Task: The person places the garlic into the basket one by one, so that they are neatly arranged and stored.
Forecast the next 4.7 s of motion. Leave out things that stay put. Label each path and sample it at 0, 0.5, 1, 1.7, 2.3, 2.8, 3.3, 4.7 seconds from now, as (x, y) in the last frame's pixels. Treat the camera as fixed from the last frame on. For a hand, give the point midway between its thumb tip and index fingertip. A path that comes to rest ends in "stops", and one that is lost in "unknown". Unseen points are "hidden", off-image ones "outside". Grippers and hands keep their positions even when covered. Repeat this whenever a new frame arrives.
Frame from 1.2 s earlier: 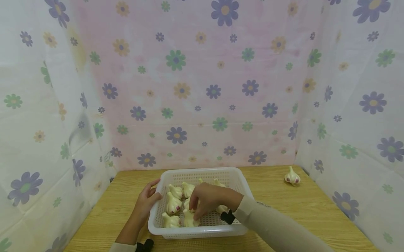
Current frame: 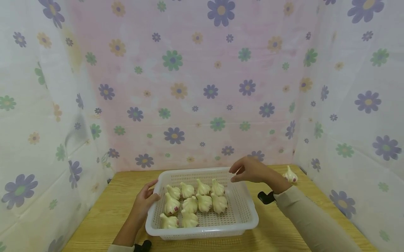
white garlic bulb: (290, 176) hidden hidden (289, 175) (288, 174) (287, 173) (284, 167) (275, 163)
right hand: (235, 177) (263, 160) (285, 165) (294, 176) (292, 178) (290, 174) (288, 168) (280, 162)

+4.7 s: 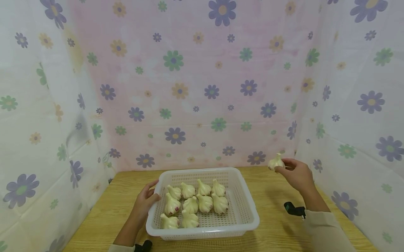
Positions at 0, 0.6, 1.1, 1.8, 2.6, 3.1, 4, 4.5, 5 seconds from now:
white garlic bulb: (276, 164) (262, 164) (249, 171) (232, 182) (217, 203) (215, 215) (212, 220) stops
right hand: (281, 163) (267, 164) (255, 171) (237, 182) (222, 201) (218, 214) (216, 219) stops

